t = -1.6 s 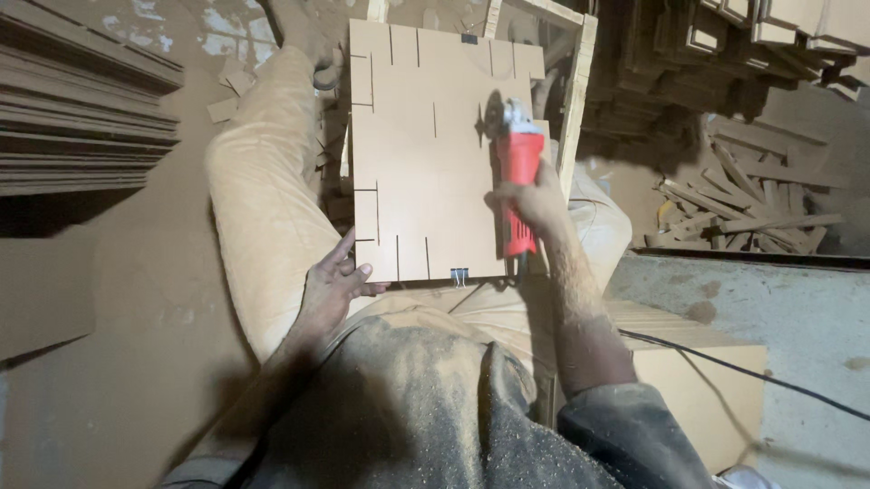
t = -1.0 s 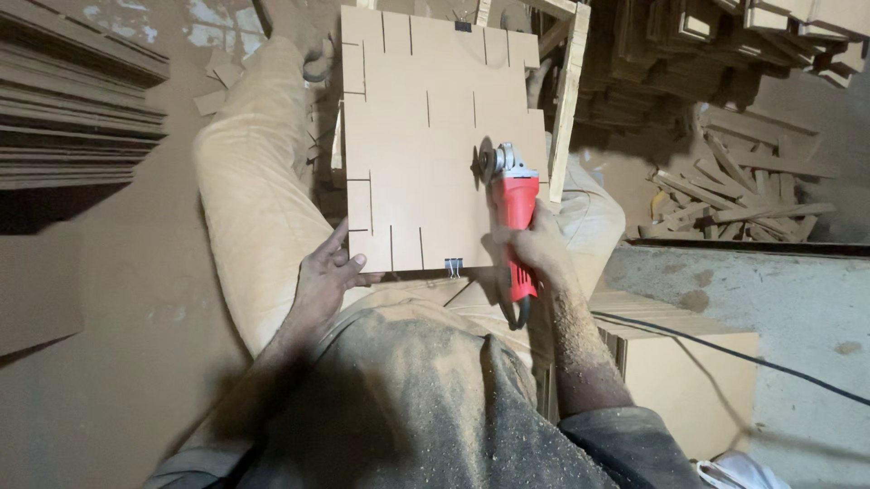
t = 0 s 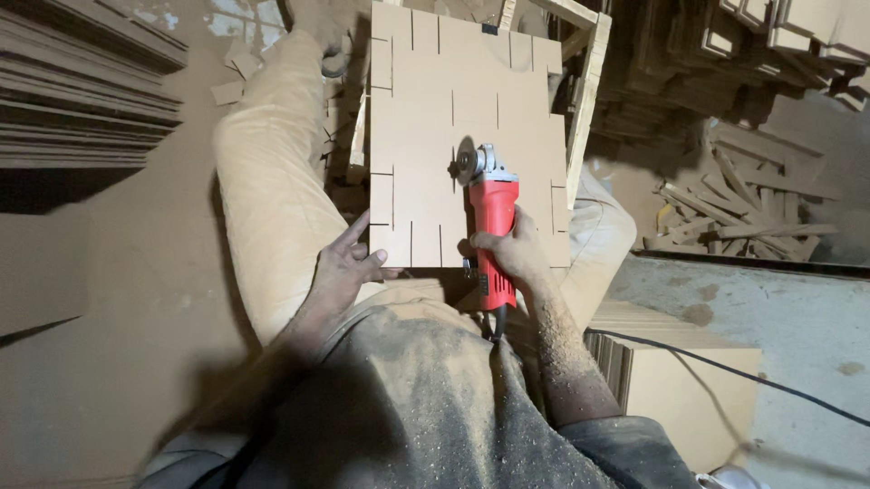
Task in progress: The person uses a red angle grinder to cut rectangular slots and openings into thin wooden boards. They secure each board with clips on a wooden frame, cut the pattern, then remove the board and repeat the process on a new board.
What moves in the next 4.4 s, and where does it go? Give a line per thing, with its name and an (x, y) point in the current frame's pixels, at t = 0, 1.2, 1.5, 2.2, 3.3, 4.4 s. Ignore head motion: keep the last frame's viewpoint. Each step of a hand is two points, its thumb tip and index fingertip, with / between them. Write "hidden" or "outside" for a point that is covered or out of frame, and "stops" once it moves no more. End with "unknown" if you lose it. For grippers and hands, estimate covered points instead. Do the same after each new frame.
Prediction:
red angle grinder: (492, 221) (553, 237) (586, 254) (572, 194) (553, 134) (542, 221)
thin slotted wooden board with clips: (468, 141) (466, 140) (469, 137) (437, 115) (439, 113) (436, 106)
left hand: (384, 254)/(370, 210) (372, 174)/(362, 167) (400, 129)/(412, 133) (465, 228)/(451, 239) (450, 231)/(465, 174) (455, 223)/(468, 165)
right hand: (476, 239)/(485, 211) (533, 252)/(547, 225) (564, 267)/(576, 247) (552, 203)/(564, 183) (531, 148)/(540, 133) (528, 236)/(537, 215)

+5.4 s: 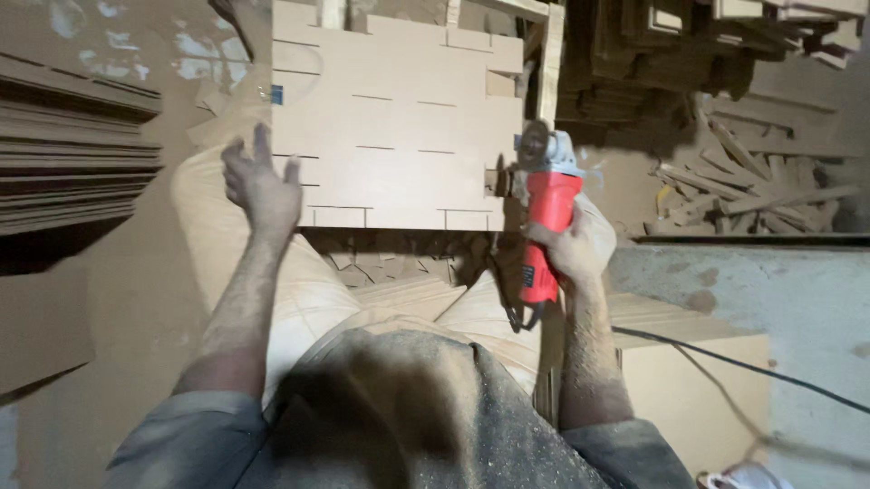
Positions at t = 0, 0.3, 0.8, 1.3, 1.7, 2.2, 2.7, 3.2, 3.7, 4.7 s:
red angle grinder: (548, 213) (546, 213) (456, 199) (402, 136) (396, 136) (429, 205) (428, 234) (425, 239) (426, 243) (443, 155)
thin slotted wooden board with clips: (397, 124) (418, 131) (434, 140) (436, 134) (437, 136) (422, 131) stops
left hand: (305, 161)/(274, 126) (322, 192)/(301, 161) (367, 222)/(339, 192) (367, 220)/(340, 191) (368, 222)/(340, 193) (347, 207)/(326, 182) (346, 202)/(329, 180) (346, 199)/(327, 177) (339, 198)/(320, 173) (335, 184)/(353, 194)
right hand: (529, 232)/(544, 208) (523, 237)/(534, 203) (443, 222)/(446, 193) (394, 157)/(393, 135) (372, 157)/(383, 143) (419, 231)/(419, 199) (419, 259)/(421, 229) (402, 258)/(414, 228) (410, 265)/(414, 229) (433, 179)/(437, 153)

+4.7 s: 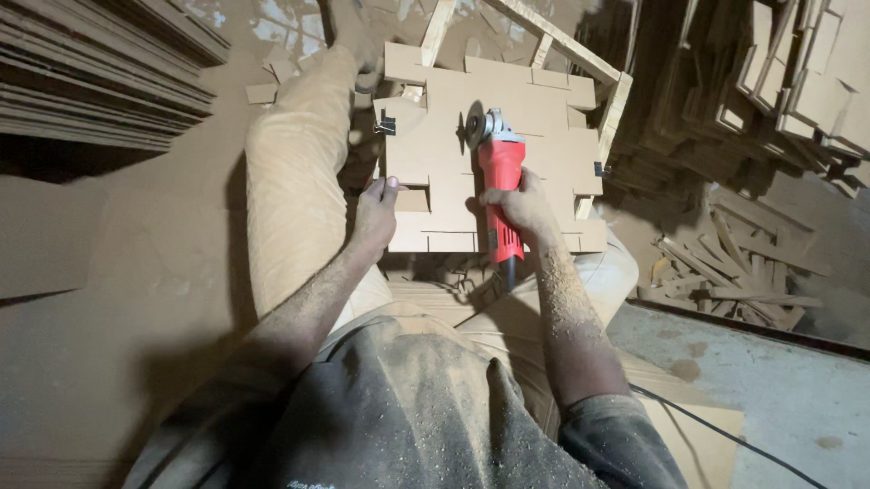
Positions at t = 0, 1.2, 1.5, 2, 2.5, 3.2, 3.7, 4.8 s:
red angle grinder: (500, 178) (504, 204) (517, 187) (517, 185) (516, 209) (535, 209) (531, 209) (552, 213)
thin slotted wooden board with clips: (489, 153) (489, 152) (489, 152) (488, 154) (487, 155) (473, 171) stops
left hand: (391, 178)/(403, 191) (389, 179)/(399, 192) (387, 177)/(398, 190) (387, 179)/(397, 194) (385, 182)/(394, 195) (363, 186)/(375, 201) stops
right hand: (486, 197)/(493, 175) (487, 225)/(496, 198) (501, 205)/(512, 182) (499, 204)/(512, 189) (501, 230)/(505, 202) (521, 227)/(530, 204) (515, 222)/(521, 207) (535, 228)/(544, 205)

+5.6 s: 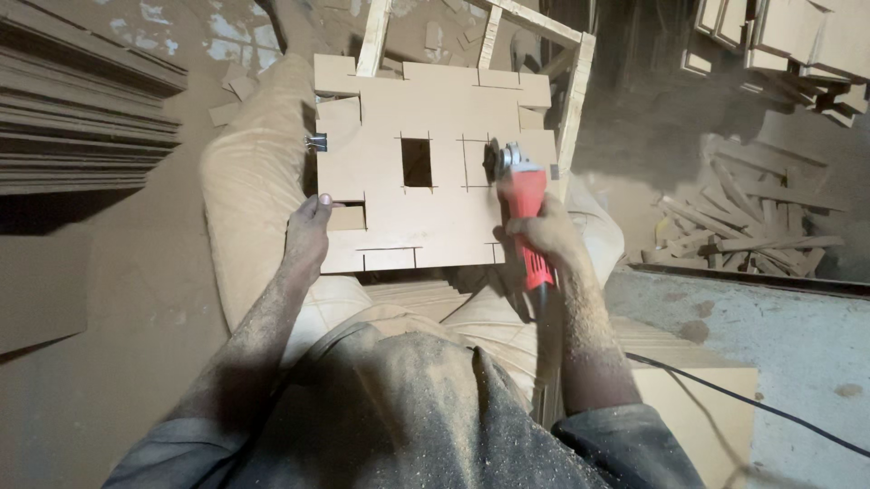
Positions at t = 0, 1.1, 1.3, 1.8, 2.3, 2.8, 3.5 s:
red angle grinder: (523, 208) (506, 208) (510, 221) (564, 298) (795, 316) outside outside
left hand: (325, 196)/(342, 210) (444, 294)/(465, 256) (455, 319)/(465, 257) (501, 342)/(517, 287) (440, 305)/(431, 280) (434, 309)/(430, 287) (415, 321)/(416, 301)
right hand: (510, 227)/(509, 198) (485, 225)/(490, 203) (486, 242)/(492, 212) (539, 306)/(576, 277) (711, 301)/(792, 277) outside (828, 162)/outside

